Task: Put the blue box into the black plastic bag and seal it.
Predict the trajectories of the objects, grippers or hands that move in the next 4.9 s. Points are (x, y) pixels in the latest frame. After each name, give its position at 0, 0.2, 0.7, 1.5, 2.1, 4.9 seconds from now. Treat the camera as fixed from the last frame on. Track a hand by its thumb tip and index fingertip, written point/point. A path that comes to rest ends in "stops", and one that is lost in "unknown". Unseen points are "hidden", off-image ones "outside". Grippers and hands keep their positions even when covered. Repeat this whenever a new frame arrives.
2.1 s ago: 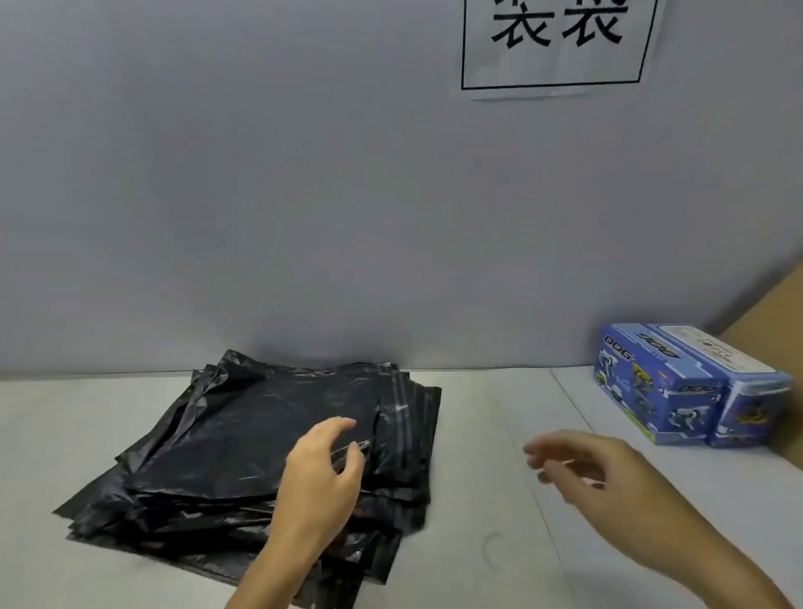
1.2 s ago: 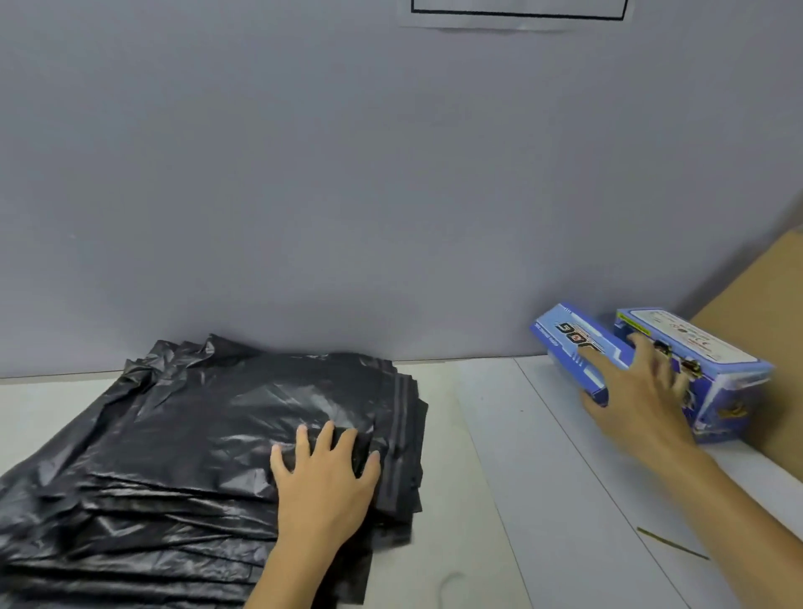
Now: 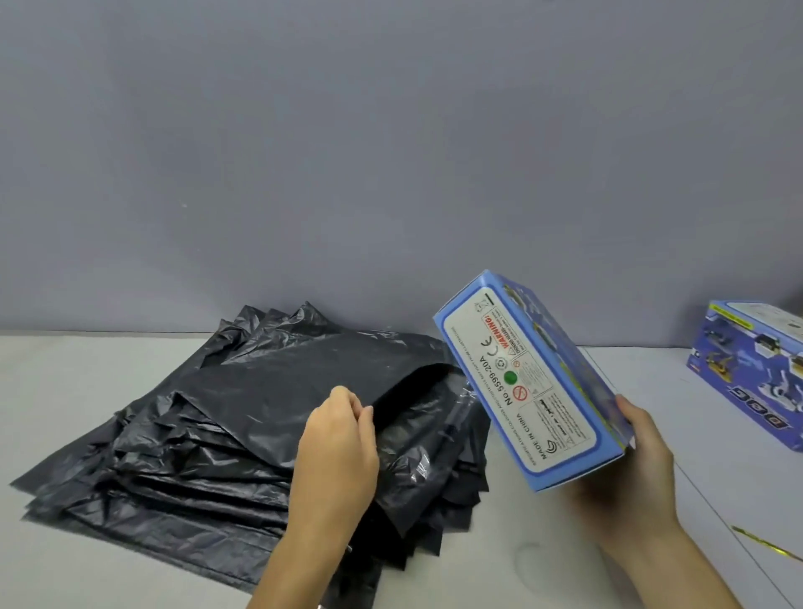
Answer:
blue DOG toy box: (533, 380) (526, 410) (495, 470) (482, 440) (461, 448) hidden
black plastic bag: (320, 408) (317, 399) (320, 387) (316, 374) (328, 355) (421, 383)
left hand: (367, 403)/(362, 426) (365, 409)/(377, 409) (371, 402)/(384, 365) (395, 406)/(413, 405) (411, 406)/(427, 389) (404, 388)/(393, 391)
right hand: (608, 394)/(557, 380) (603, 392)/(550, 391) (549, 417)/(512, 445) (532, 401)/(509, 417) (490, 404)/(474, 425) (472, 459)/(483, 474)

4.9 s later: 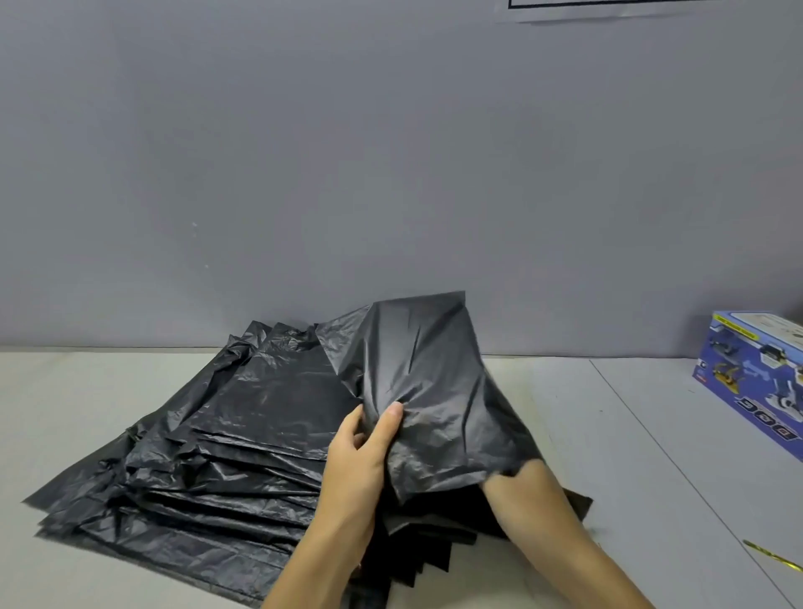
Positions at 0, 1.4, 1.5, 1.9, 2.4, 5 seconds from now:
black plastic bag: (427, 396) (416, 398) (419, 404) (411, 421) (424, 418) hidden
left hand: (411, 403)/(400, 405) (358, 436)/(380, 429) (347, 422)/(360, 456) (341, 444)/(337, 470) (342, 414)/(374, 412) unknown
right hand: (480, 474)/(490, 489) (550, 448)/(533, 436) (543, 438)/(528, 433) (498, 459)/(517, 489) (494, 451)/(505, 444) unknown

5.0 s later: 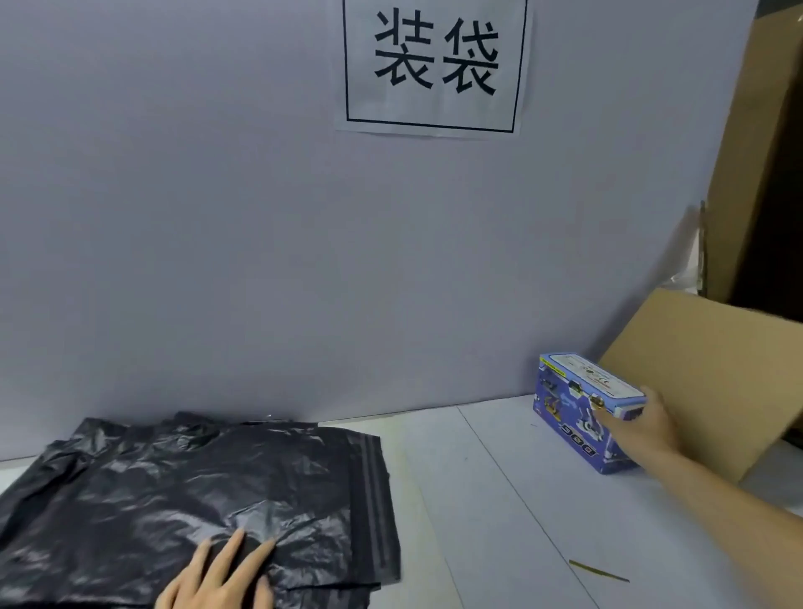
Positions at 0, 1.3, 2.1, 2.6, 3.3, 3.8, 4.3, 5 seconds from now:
blue DOG toy box: hidden (310, 530) (315, 526) (318, 511) (441, 474) (394, 522) (394, 548) (362, 518)
black plastic bag: (226, 502) (226, 502) (226, 502) (226, 502) (207, 517) (187, 510) (215, 500) (191, 494)

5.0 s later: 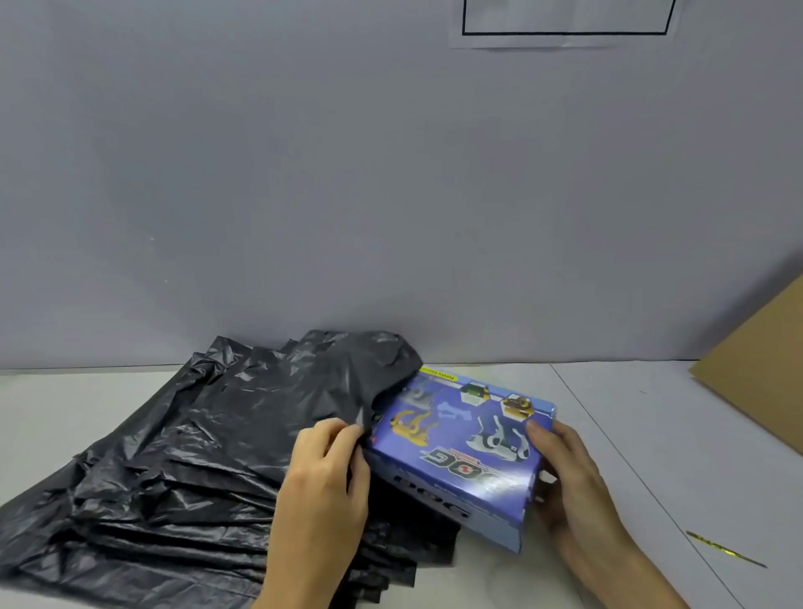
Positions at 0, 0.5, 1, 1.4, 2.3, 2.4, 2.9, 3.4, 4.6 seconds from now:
blue DOG toy box: (458, 450) (455, 459) (452, 452) (433, 448) (441, 458) (441, 459) (466, 450) (463, 468) hidden
black plastic bag: (301, 408) (278, 421) (317, 383) (306, 396) (337, 376) (334, 377) (347, 386) (337, 402) (425, 430)
left hand: (356, 459)/(360, 435) (388, 455)/(382, 397) (348, 422)/(360, 416) (318, 413)/(296, 457) (340, 411)/(258, 440) (329, 406)/(301, 428) (377, 422)/(394, 431) (399, 450)/(419, 452) (428, 473)/(433, 478)
right hand: (525, 436)/(514, 425) (506, 450)/(495, 432) (499, 451)/(494, 429) (486, 458)/(489, 432) (484, 484)/(485, 444) (487, 490)/(480, 440) (493, 460)/(497, 438) (485, 455)/(487, 432) (447, 467)/(481, 429)

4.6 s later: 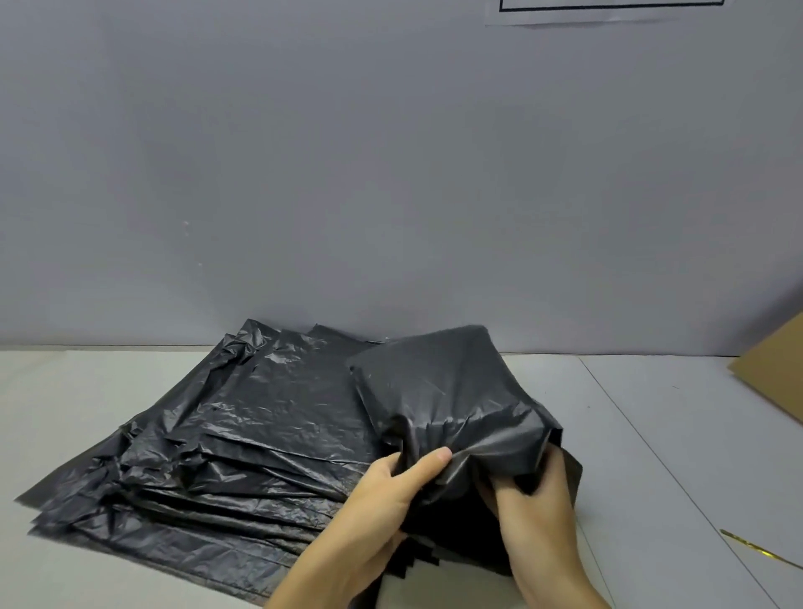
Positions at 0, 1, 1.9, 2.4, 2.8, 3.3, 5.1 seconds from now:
black plastic bag: (452, 414) (436, 425) (435, 408) (445, 432) (447, 429) (444, 422) hidden
left hand: (455, 456)/(458, 462) (360, 485)/(397, 471) (384, 425)/(395, 414) (374, 425)/(355, 469) (392, 446)/(389, 434) (423, 436)/(402, 405) unknown
right hand: (473, 453)/(508, 416) (553, 479)/(549, 478) (541, 460)/(536, 468) (529, 441)/(536, 482) (513, 460)/(524, 452) (490, 439)/(497, 417) unknown

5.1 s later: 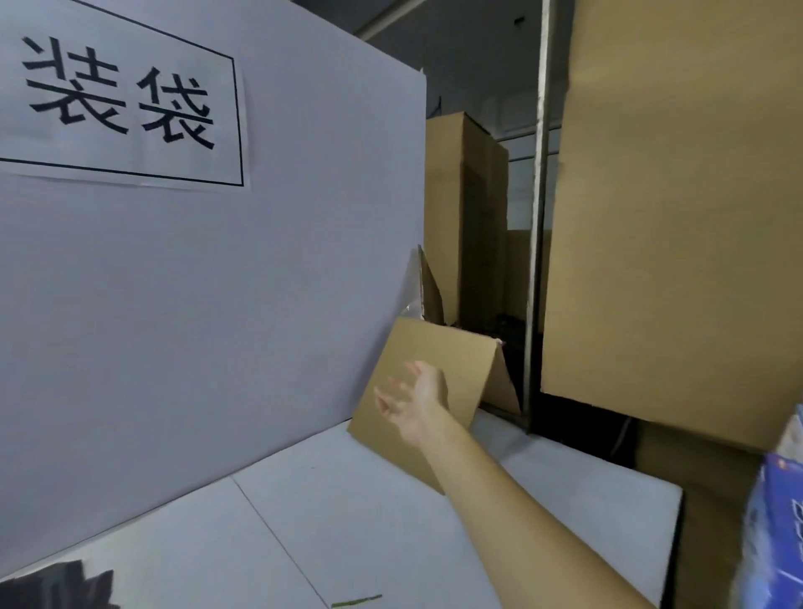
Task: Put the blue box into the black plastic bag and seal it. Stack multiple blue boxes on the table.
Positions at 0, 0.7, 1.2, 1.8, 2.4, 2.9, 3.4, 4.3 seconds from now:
blue DOG toy box: hidden outside outside outside (516, 399) (316, 448) (263, 447) (299, 441)
blue DOG toy box: hidden outside outside outside (731, 603) (366, 598) (373, 522) (350, 430)

